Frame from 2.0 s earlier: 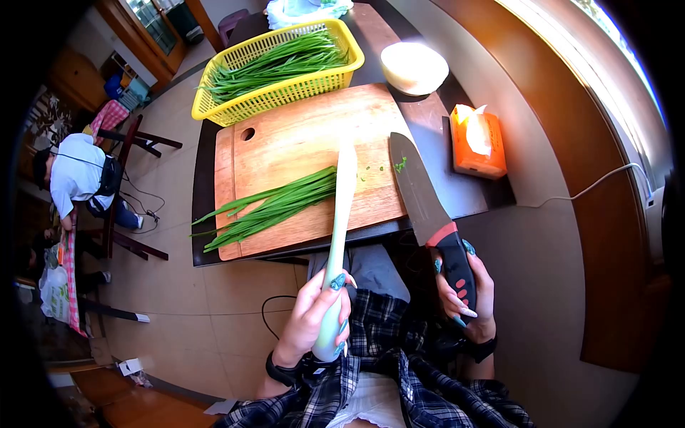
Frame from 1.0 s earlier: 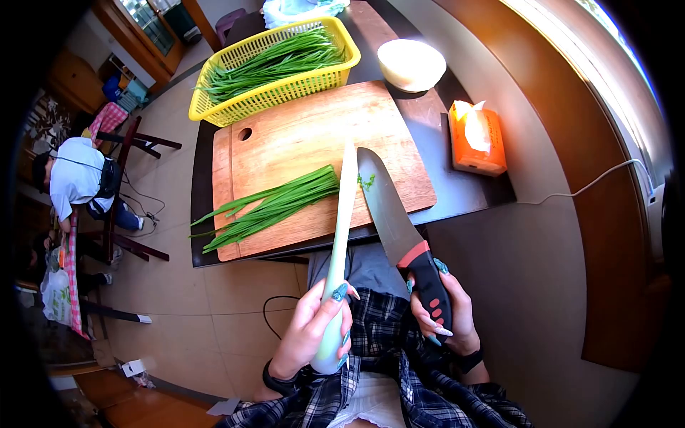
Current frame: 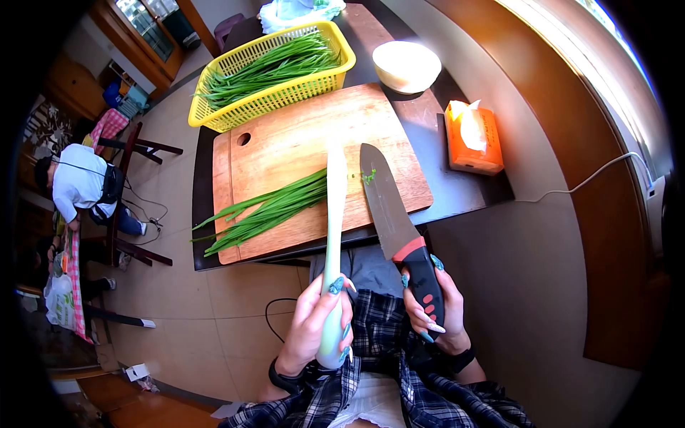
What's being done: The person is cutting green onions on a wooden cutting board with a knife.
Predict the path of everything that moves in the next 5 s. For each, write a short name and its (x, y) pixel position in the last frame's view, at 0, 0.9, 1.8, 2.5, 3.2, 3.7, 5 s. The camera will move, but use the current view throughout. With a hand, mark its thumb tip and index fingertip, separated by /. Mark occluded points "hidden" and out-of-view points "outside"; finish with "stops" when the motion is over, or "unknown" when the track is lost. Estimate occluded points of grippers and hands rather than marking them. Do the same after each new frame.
kitchen knife with black and red handle: (398, 231) (387, 229) (450, 79) (444, 79) (457, 80) (438, 96) (444, 207)
pale green silicone spatula: (333, 246) (338, 241) (401, 71) (398, 70) (376, 69) (334, 146) (265, 139)
left hand: (334, 284)/(349, 281) (341, 280)/(354, 277) (407, 66)/(416, 80) (399, 74)/(410, 85) (384, 76)/(394, 88) (334, 167)/(360, 164) (251, 180)/(255, 146)
right hand: (439, 261)/(405, 274) (425, 261)/(391, 272) (473, 93)/(443, 103) (471, 98)/(438, 101) (474, 91)/(449, 106) (438, 119)/(461, 121) (481, 255)/(455, 253)

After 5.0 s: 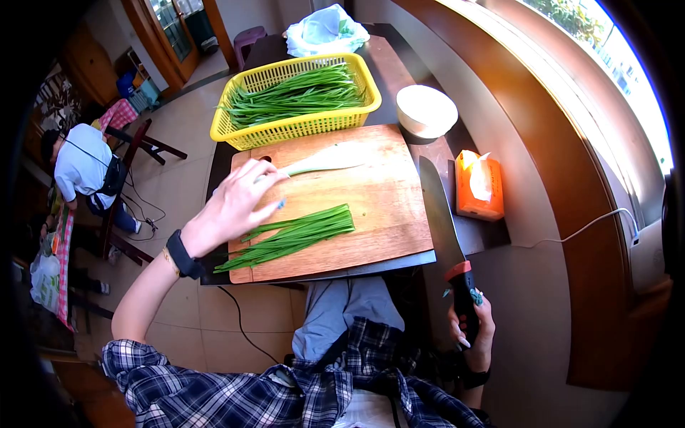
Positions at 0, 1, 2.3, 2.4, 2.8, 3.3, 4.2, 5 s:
kitchen knife with black and red handle: (449, 250) (396, 237) (380, 232) (380, 231) (379, 231) (377, 234) stops
bunch of green onions: (293, 235) (301, 229) (297, 231) (295, 231) (294, 232) (293, 229) (300, 224) (295, 218)
left hand: (274, 206)/(282, 174) (313, 231)/(326, 205) (337, 236)/(347, 207) (333, 235)/(343, 204) (330, 234)/(342, 203) (331, 236)/(341, 211) (337, 237)/(337, 220) (304, 208)/(315, 184)
right hand: (478, 294)/(455, 290) (416, 268)/(406, 273) (397, 269)/(384, 269) (396, 269)/(383, 268) (396, 270)/(382, 268) (390, 278)/(382, 274) (378, 289)/(375, 279) (384, 278)/(376, 277)

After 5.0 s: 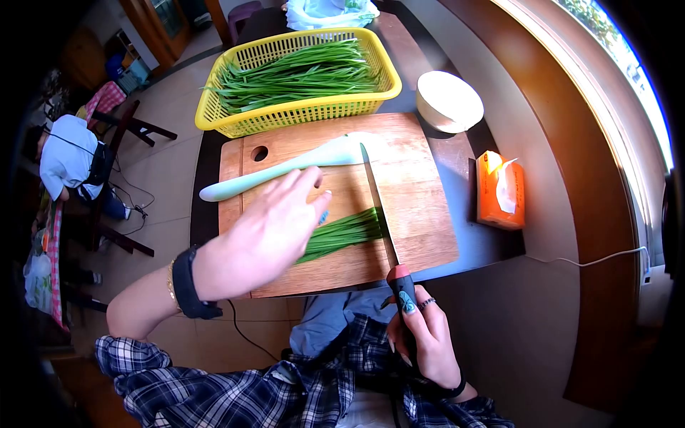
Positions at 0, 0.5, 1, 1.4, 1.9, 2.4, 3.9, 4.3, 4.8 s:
pale green silicone spatula: (287, 167) (276, 165) (263, 167) stops
bunch of green onions: (316, 241) (316, 241) (316, 241) (305, 240) (311, 238) (305, 239) (296, 238) stops
left hand: (311, 218)/(325, 188) (237, 182)/(243, 168) (265, 214)/(272, 174) (347, 244)/(346, 210) (344, 240)/(343, 222) (350, 237)/(344, 219) (353, 241)/(346, 233) (348, 240)/(348, 227) (357, 240)/(362, 204)

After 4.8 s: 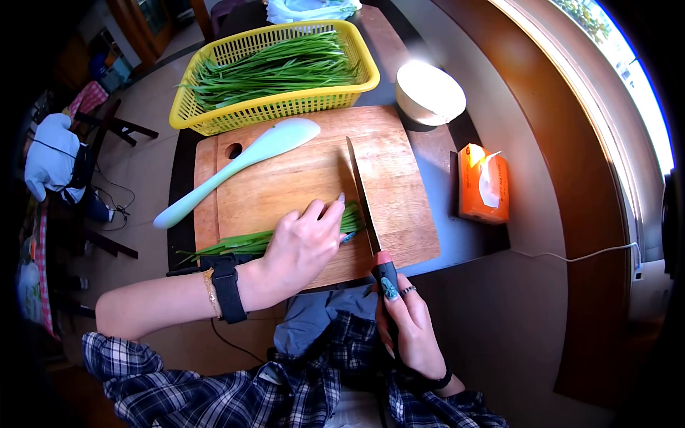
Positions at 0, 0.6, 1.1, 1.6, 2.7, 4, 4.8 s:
left hand: (334, 238)/(338, 200) (334, 235)/(329, 216) (332, 238)/(328, 219) (325, 237)/(324, 226) (326, 240)/(324, 230) (328, 237)/(330, 223) (325, 235)/(328, 218)
right hand: (384, 288)/(374, 286) (390, 292)/(377, 288) (382, 298)/(370, 293) (375, 299)/(369, 294) (370, 312)/(364, 290) (385, 283)/(370, 284) (368, 316)/(365, 287)

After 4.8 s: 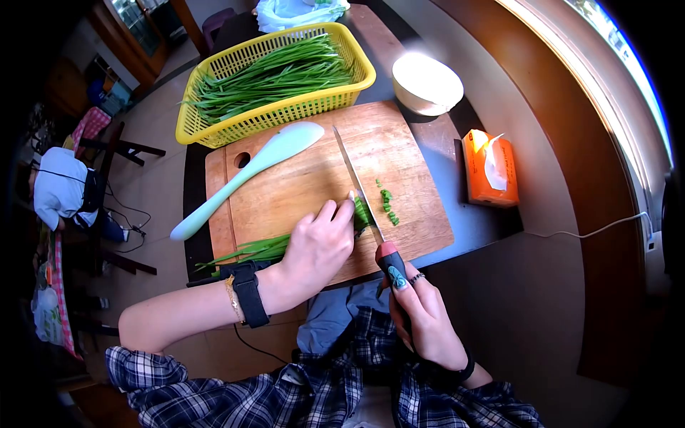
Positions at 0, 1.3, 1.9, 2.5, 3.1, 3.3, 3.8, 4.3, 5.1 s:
left hand: (338, 233)/(338, 216) (333, 232)/(331, 230) (334, 233)/(331, 233) (336, 230)/(332, 231) (331, 237)/(329, 235) (333, 238)/(332, 236) (333, 234)/(334, 233) (338, 230)/(336, 224) (338, 233)/(339, 214)
right hand: (386, 309)/(380, 280) (388, 316)/(378, 284) (379, 310)/(372, 286) (381, 312)/(374, 286) (381, 294)/(375, 281) (380, 290)/(375, 278) (382, 294)/(376, 273) (389, 311)/(380, 279) (398, 268)/(383, 275)

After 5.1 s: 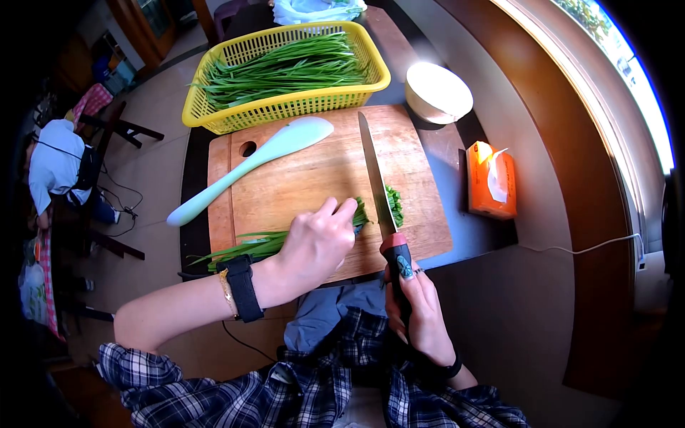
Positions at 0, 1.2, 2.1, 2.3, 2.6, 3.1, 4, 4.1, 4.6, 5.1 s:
kitchen knife with black and red handle: (387, 223) (377, 222) (372, 230) (370, 230) (368, 227) (371, 227) (385, 233) stops
bunch of green onions: (283, 241) (286, 244) (272, 242) (271, 242) (265, 241) (280, 244) (288, 242) stops
left hand: (341, 230)/(344, 212) (336, 236)/(341, 207) (343, 229)/(341, 222) (343, 228)/(339, 225) (344, 225)/(343, 218) (337, 240)/(339, 216) (335, 244)/(343, 207) (332, 240)/(342, 207) (332, 245)/(345, 206) (338, 246)/(348, 210)
right hand: (401, 269)/(384, 275) (380, 300)/(378, 273) (379, 303)/(373, 276) (377, 301)/(372, 276) (380, 307)/(373, 273) (388, 306)/(381, 273) (401, 293)/(391, 272) (406, 284)/(391, 278) (405, 273)/(393, 281) (400, 276)/(387, 279)

